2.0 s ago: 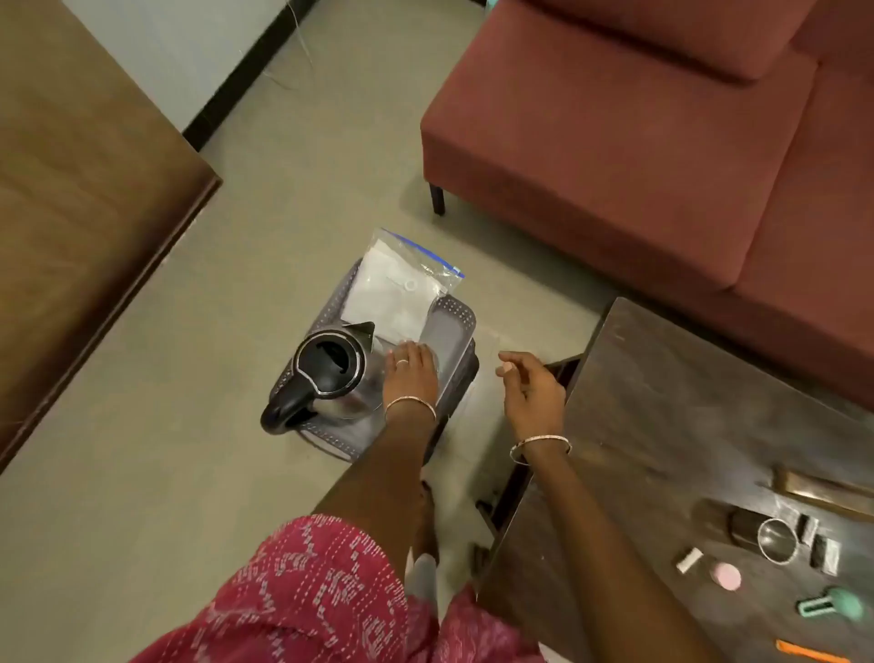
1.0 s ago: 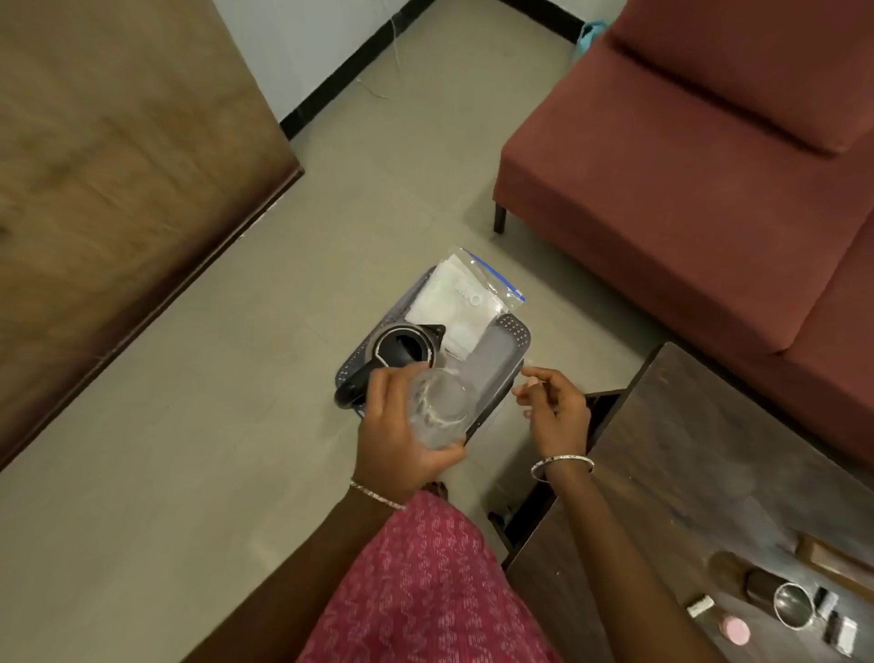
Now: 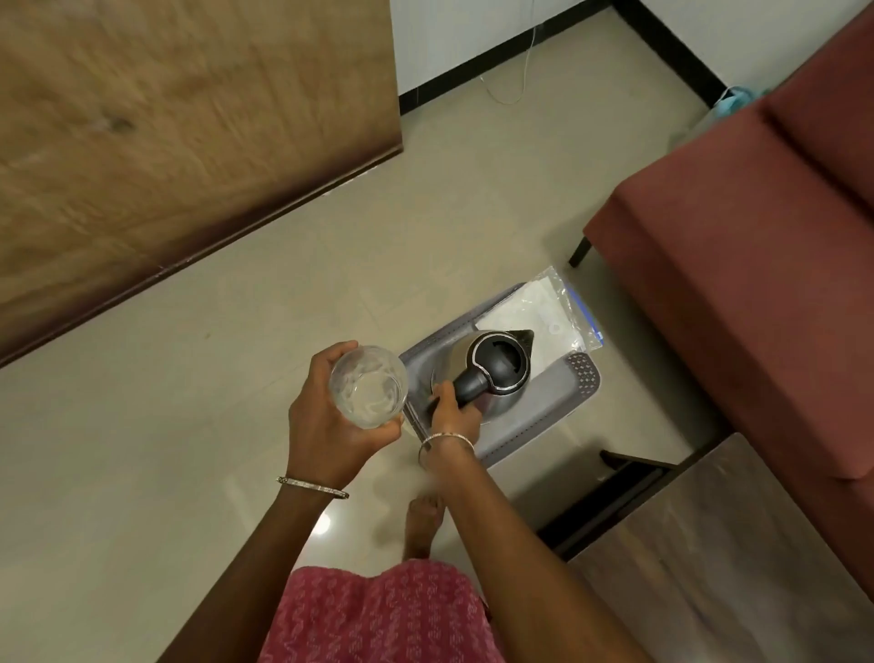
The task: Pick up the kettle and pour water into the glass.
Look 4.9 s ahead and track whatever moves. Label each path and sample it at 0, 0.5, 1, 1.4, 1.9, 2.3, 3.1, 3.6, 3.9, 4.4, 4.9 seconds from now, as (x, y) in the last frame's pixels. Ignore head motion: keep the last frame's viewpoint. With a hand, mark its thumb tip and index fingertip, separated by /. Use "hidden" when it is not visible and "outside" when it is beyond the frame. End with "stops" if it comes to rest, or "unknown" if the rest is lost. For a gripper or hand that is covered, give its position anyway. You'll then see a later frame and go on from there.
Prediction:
steel electric kettle with black handle: (488, 372) (519, 377) (717, 447) outside outside outside outside outside outside outside outside
clear drinking glass: (369, 387) (404, 387) (513, 404) (674, 506) outside outside outside outside outside outside outside
left hand: (404, 421)/(360, 349) (441, 432)/(402, 348) (546, 469)/(524, 358) (706, 596)/(690, 439) outside/(816, 640) outside outside outside outside outside outside
right hand: (438, 385)/(436, 396) (525, 406)/(527, 423) outside unknown

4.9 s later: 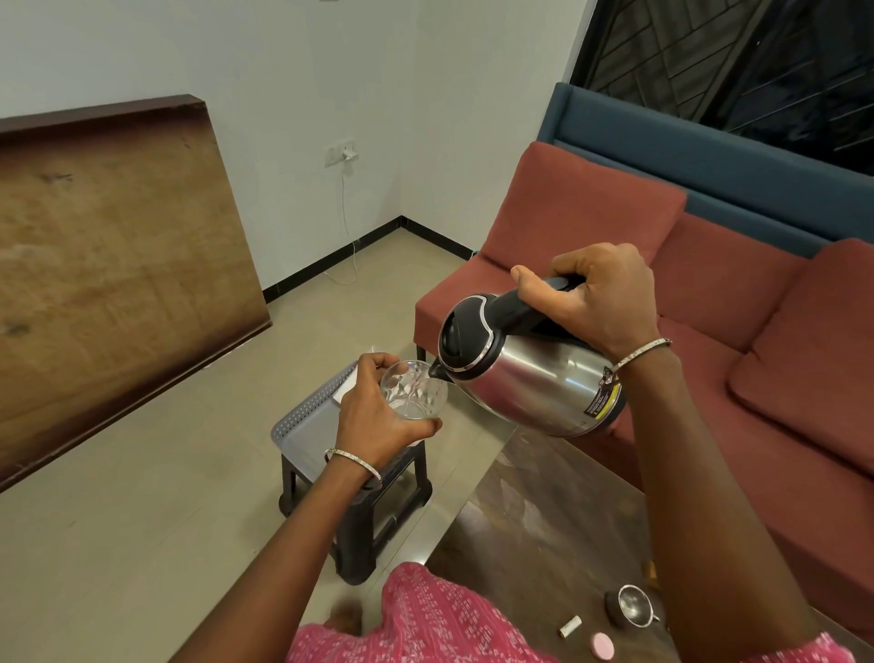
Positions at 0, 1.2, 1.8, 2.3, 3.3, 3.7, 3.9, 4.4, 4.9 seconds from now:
right hand: (521, 269)/(589, 299) (514, 276)/(583, 306) (510, 273)/(580, 304) (510, 271)/(569, 303) (509, 271)/(573, 304) (506, 276)/(557, 310) (504, 276)/(554, 309) (511, 275)/(566, 306) (509, 277)/(564, 306)

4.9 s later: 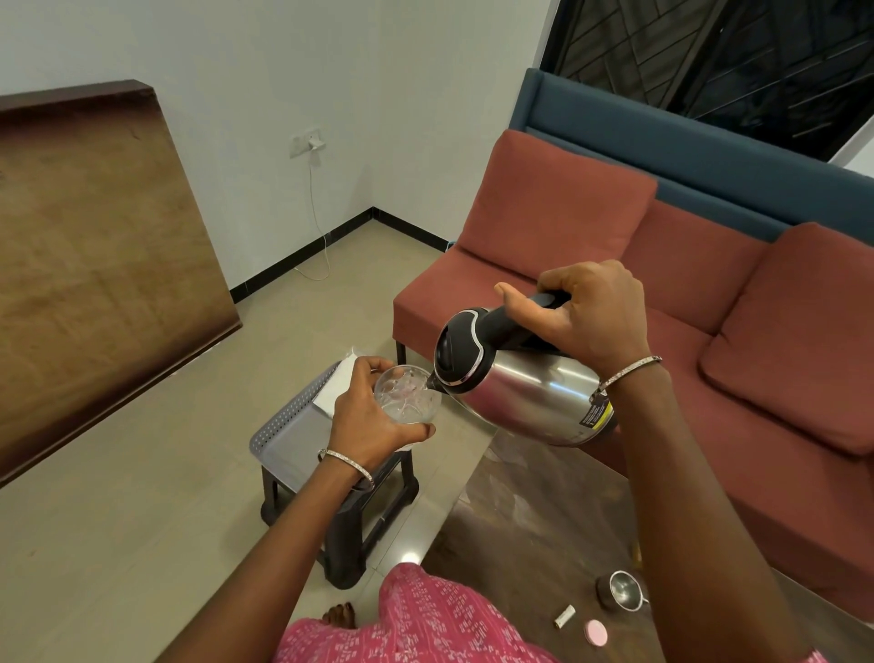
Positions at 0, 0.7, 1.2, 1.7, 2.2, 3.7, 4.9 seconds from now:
steel electric kettle with black handle: (523, 377) (525, 379) (520, 377) (516, 380) (520, 380) (532, 368) (517, 355)
right hand: (505, 284)/(561, 311) (510, 285)/(568, 315) (502, 282)/(563, 314) (499, 285)/(563, 314) (500, 285)/(563, 316) (511, 270)/(582, 299) (490, 266)/(561, 290)

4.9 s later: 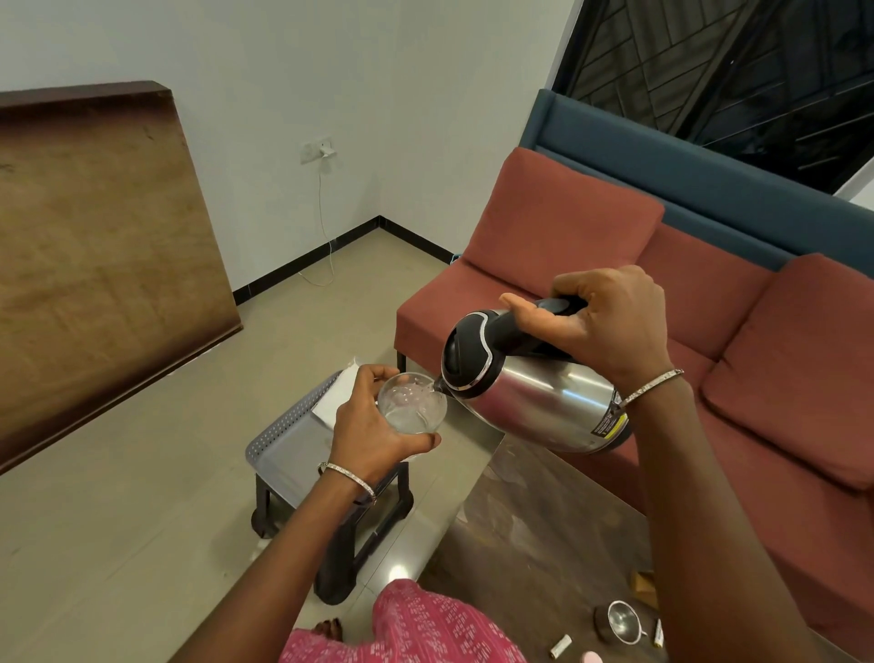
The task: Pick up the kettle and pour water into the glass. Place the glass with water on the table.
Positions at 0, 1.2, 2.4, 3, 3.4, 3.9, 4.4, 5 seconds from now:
steel electric kettle with black handle: (534, 383) (518, 376) (428, 398) (332, 428) (317, 426) (307, 439) (303, 442) (308, 422)
clear drinking glass: (412, 405) (402, 394) (330, 395) (229, 410) (220, 418) (205, 421) (207, 434) (207, 439)
left hand: (444, 437)/(399, 372) (431, 427)/(389, 364) (359, 422)/(320, 371) (262, 429)/(217, 396) (252, 434)/(208, 405) (238, 434)/(193, 407) (242, 451)/(193, 418) (242, 457)/(192, 424)
right hand: (511, 291)/(581, 319) (488, 288)/(554, 312) (463, 309)/(474, 353) (368, 389)/(364, 410) (346, 404)/(337, 411) (341, 437)/(313, 451) (285, 453)/(290, 467) (265, 427)/(273, 427)

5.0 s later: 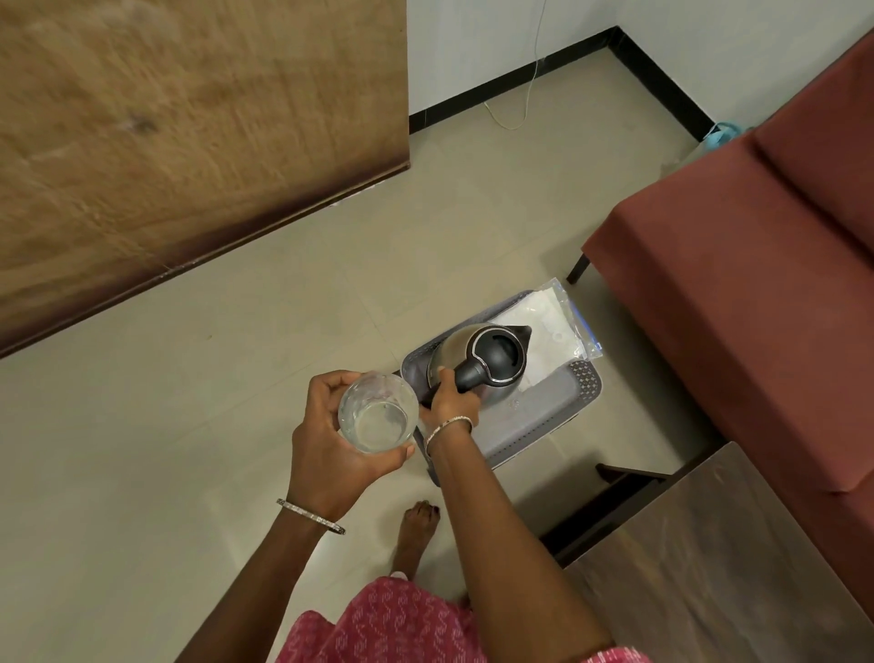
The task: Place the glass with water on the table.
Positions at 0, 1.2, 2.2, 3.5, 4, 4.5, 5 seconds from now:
clear drinking glass: (378, 413) (476, 491) hidden outside outside outside outside
left hand: (417, 456)/(363, 383) (508, 557)/(471, 452) unknown
right hand: (437, 369)/(447, 376) (535, 494)/(517, 475) outside outside outside outside outside

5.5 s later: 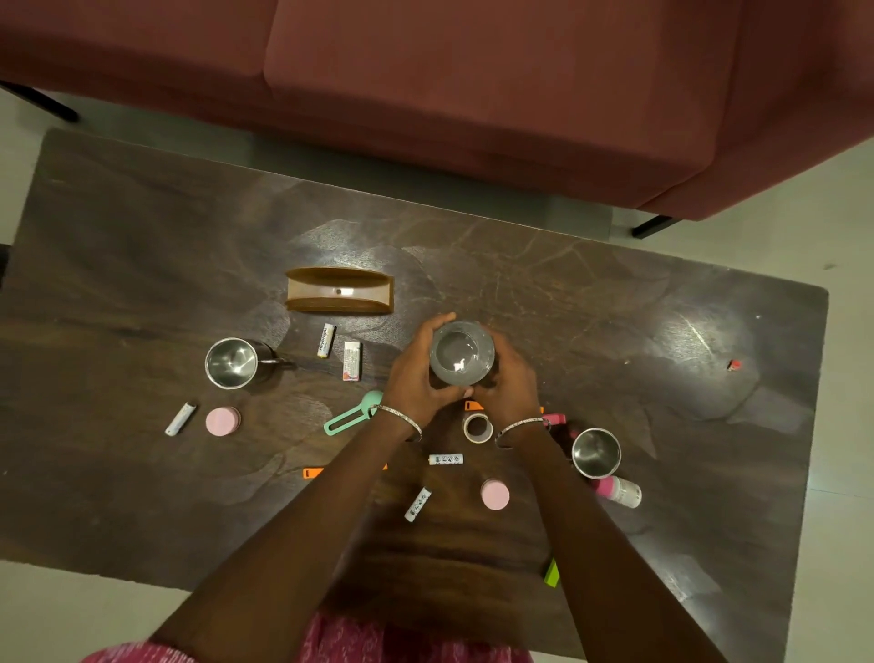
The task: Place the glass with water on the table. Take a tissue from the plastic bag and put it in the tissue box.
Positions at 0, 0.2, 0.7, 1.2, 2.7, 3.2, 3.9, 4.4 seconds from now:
left hand: (476, 390)/(451, 318) (476, 394)/(448, 319) (419, 443)/(410, 398) (254, 584)/(251, 574) outside outside outside outside
right hand: (465, 371)/(475, 329) (466, 372)/(479, 332) (489, 436)/(487, 405) (320, 559)/(309, 538) outside outside outside outside

